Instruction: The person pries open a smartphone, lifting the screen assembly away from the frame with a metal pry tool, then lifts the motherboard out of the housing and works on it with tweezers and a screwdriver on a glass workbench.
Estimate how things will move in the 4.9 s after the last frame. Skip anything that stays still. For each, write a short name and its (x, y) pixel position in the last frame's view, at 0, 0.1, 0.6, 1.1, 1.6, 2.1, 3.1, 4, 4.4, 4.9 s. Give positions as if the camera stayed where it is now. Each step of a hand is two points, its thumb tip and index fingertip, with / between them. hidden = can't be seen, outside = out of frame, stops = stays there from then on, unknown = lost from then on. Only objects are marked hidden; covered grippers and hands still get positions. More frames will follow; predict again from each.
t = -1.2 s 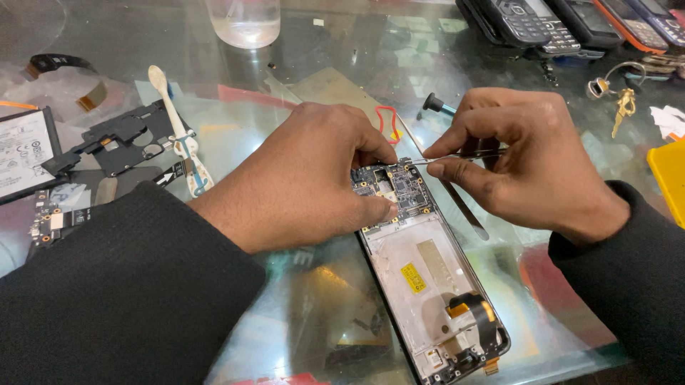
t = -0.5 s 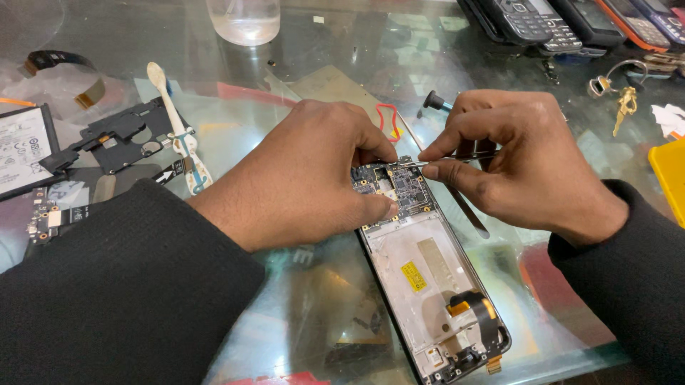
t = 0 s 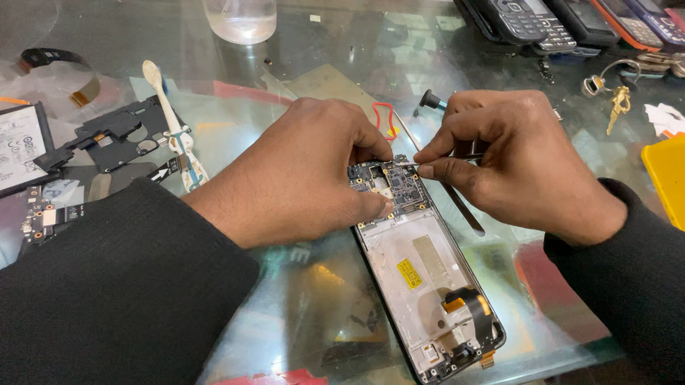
metal tweezers: (445, 159) (445, 160) (456, 151) (444, 159) stops
right hand: (427, 172)/(424, 158) (428, 171)/(426, 158) (436, 157)/(440, 143) (427, 171)/(430, 155) (426, 169)/(430, 157) (428, 171)/(431, 157) stops

